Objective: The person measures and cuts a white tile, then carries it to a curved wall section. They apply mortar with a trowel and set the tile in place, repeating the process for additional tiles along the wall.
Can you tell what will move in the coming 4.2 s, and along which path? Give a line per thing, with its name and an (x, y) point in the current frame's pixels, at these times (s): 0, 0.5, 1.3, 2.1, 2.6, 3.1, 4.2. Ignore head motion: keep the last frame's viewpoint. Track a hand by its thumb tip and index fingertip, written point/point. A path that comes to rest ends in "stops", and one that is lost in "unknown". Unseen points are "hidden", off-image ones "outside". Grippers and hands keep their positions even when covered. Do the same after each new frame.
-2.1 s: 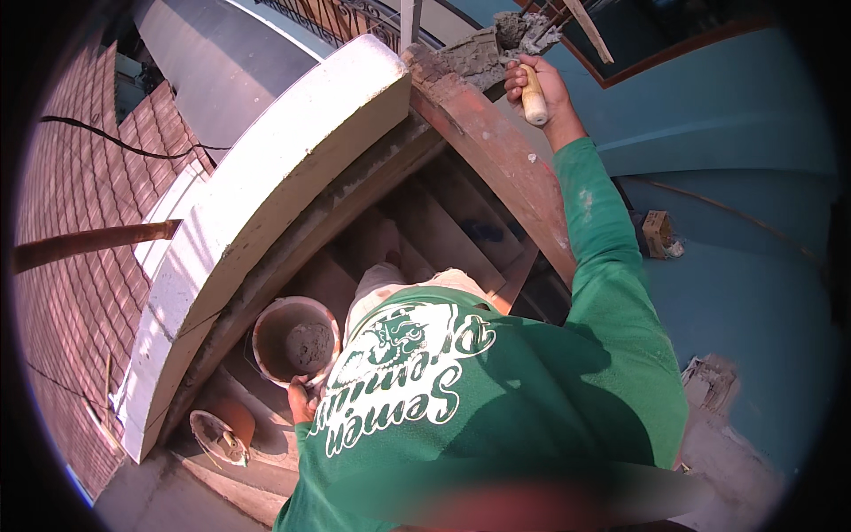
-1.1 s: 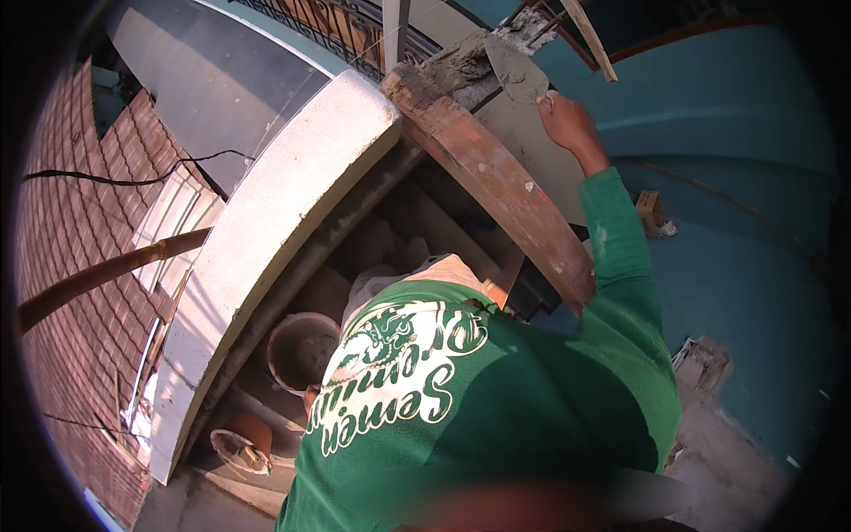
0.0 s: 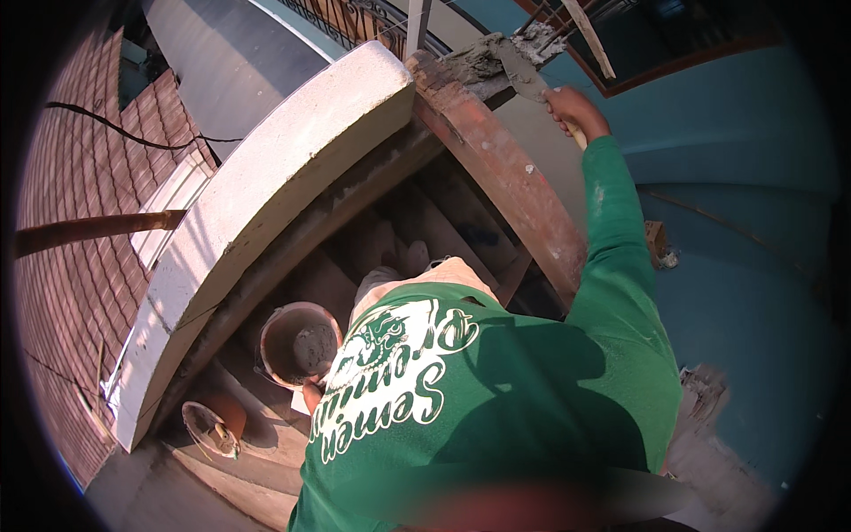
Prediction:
wooden-handled trowel: (535, 85) (536, 106) (290, 299) (298, 290) (328, 319) (326, 319) (505, 72)
mortar-stained orange bucket: (302, 346) (303, 329) (290, 318) (280, 334) (294, 333) (301, 313) (291, 345)
left hand: (316, 375)/(321, 370) (316, 370)/(312, 365) (309, 359)/(267, 356) (314, 371)/(267, 374) (329, 376)/(280, 377) (331, 353)/(311, 342) (301, 378)/(306, 378)
right hand: (544, 96)/(552, 111) (570, 116)/(576, 141) (327, 286)/(309, 279) (320, 294)/(327, 283) (348, 323)/(356, 311) (350, 320)/(363, 318) (501, 98)/(506, 105)

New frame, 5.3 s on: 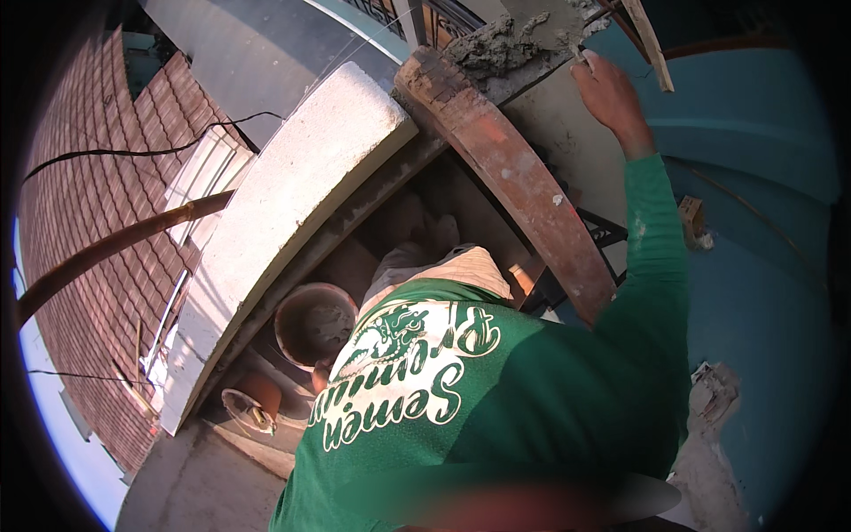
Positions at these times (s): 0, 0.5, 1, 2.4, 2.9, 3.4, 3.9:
wooden-handled trowel: (558, 32) (520, 109) (521, 75) (509, 50) (570, 115) (357, 300) (307, 330)
left hand: (324, 358)/(332, 360) (320, 358)/(326, 362) (323, 353)/(331, 357) (337, 356)/(344, 357) (344, 361)/(348, 365) (347, 362)/(328, 353) (336, 368)/(303, 357)
right hand: (575, 61)/(586, 65) (547, 122)/(559, 137) (553, 83)/(571, 91) (527, 71)/(537, 71) (587, 189)/(585, 175) (386, 312)/(393, 308) (348, 332)/(346, 322)

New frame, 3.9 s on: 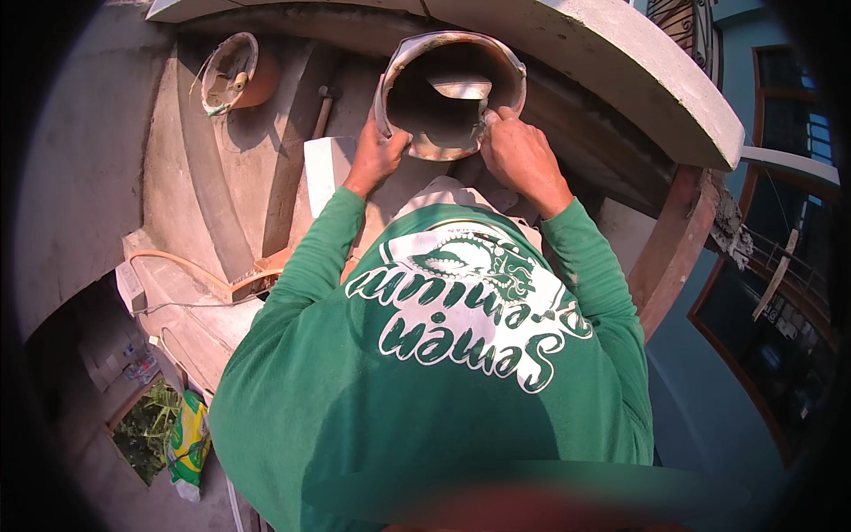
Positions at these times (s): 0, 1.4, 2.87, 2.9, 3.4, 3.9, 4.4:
wooden-handled trowel: (468, 90) (468, 156) (484, 191) (486, 189) (595, 222) (731, 256) (713, 243)
mortar-stained orange bucket: (451, 96) (432, 127) (482, 130) (484, 130) (476, 116) (410, 119) (344, 156)
left hand: (405, 141)/(392, 96) (397, 179)/(362, 123) (434, 183)/(431, 160) (436, 183)/(440, 167) (436, 168)/(434, 144) (381, 152)/(383, 141) (328, 186)/(329, 188)
right hand: (490, 140)/(496, 134) (450, 183)/(460, 197) (499, 192)/(470, 208) (503, 192)/(470, 205) (612, 265)/(571, 254) (717, 257)/(705, 259) (708, 255)/(695, 260)

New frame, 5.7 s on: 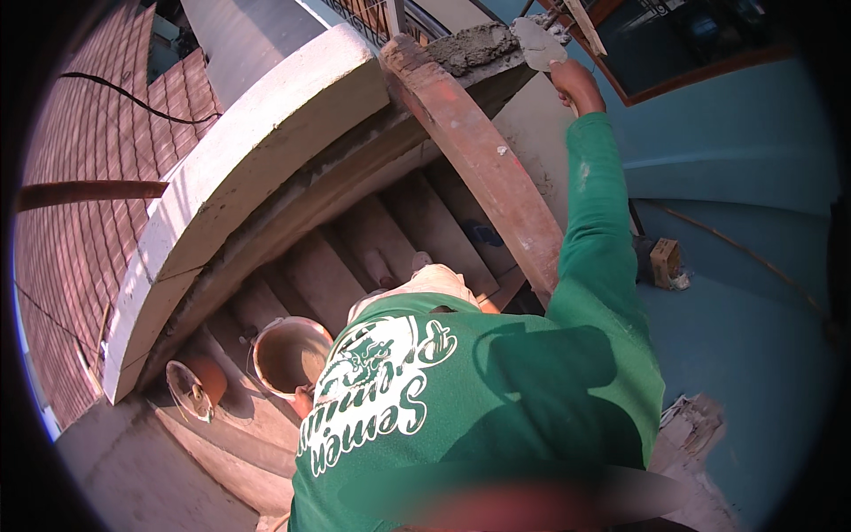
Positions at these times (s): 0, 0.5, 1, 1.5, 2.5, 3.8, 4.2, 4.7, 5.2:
wooden-handled trowel: (544, 51) (520, 91) (532, 58) (240, 38) (358, 55) (284, 132) (261, 155) (253, 160) (231, 193)
mortar-stained orange bucket: (293, 356) (305, 363) (323, 364) (340, 358) (361, 390) (367, 381) (371, 375) (358, 384) (318, 377)
left hand: (304, 383)/(304, 383) (314, 388)/(315, 386) (329, 386)/(320, 386) (349, 386)/(333, 387) (363, 401)/(353, 403) (373, 394)/(363, 397) (381, 397)/(373, 399) (375, 408)/(374, 411) (341, 397)/(343, 393)
right hand: (547, 61)/(554, 79) (528, 96)/(527, 114) (560, 104)/(551, 116) (246, 29)/(278, 15) (359, 38)/(378, 27) (284, 107)/(306, 93) (262, 133)/(281, 119) (255, 140)/(270, 123) (234, 171)/(248, 157)

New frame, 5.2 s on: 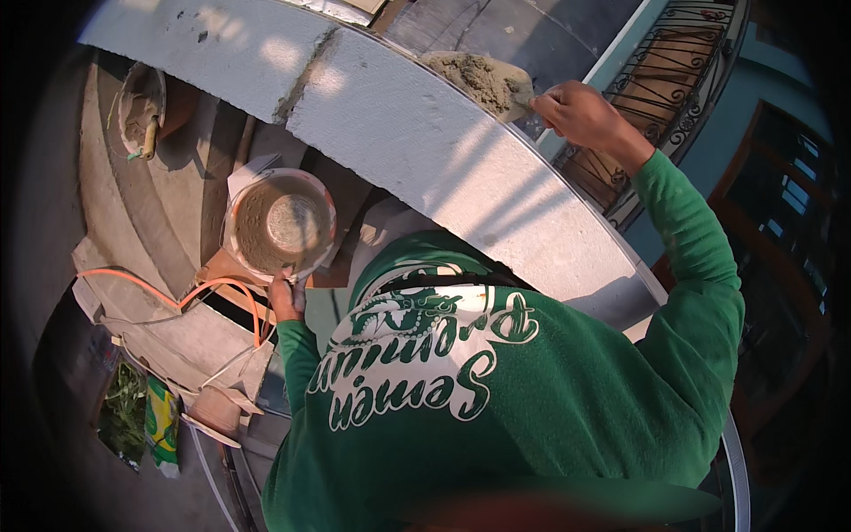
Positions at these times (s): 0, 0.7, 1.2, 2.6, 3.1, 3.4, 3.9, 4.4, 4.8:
wooden-handled trowel: (497, 86) outside (245, 180) (513, 102) (463, 58) (433, 40) (374, 10) (343, 0) outside
mortar-stained orange bucket: (281, 225) (293, 197) (276, 200) (204, 185) (199, 180) (207, 183) (210, 174) (219, 168) (222, 157)
left hand: (286, 270)/(287, 262) (299, 250)/(297, 235) (286, 252)/(279, 235) (195, 249)/(201, 233) (187, 243)/(195, 229) (196, 246)/(201, 241) (195, 235)/(206, 233) (202, 231)/(215, 220) (205, 221)/(207, 201)
right hand: (536, 100)/(558, 124) (539, 7)/(572, 49) (314, 197)/(305, 181) (549, 125)/(559, 142) (489, 80)/(505, 98) (458, 62)/(478, 80) (400, 24)/(423, 39) (370, 1)/(395, 14) outside

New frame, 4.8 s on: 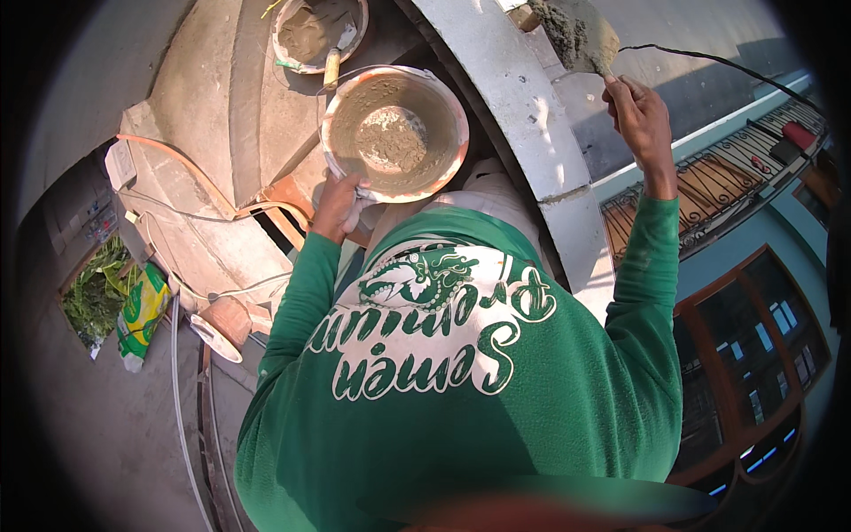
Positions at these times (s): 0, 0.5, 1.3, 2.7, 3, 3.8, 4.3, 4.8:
wooden-handled trowel: (589, 45) (514, 84) (583, 164) (528, 48) (514, 26) (495, 3) outside (362, 21)
mortar-stained orange bucket: (395, 134) (381, 127) (351, 110) (334, 109) (337, 101) (336, 93) (337, 83) (333, 65)
left hand: (362, 178)/(359, 158) (347, 175)/(350, 155) (321, 171)/(326, 160) (308, 174)/(320, 161) (309, 165)/(317, 154) (304, 154)/(308, 144) (302, 144)/(313, 135) (305, 127)/(307, 121)
right hand: (610, 79)/(609, 100) (503, 153)/(525, 160) (588, 188)/(592, 201) (533, 65)/(542, 85) (518, 44)/(533, 62) (501, 17)/(517, 32) (522, 10)/(531, 31) (421, 62)/(435, 50)

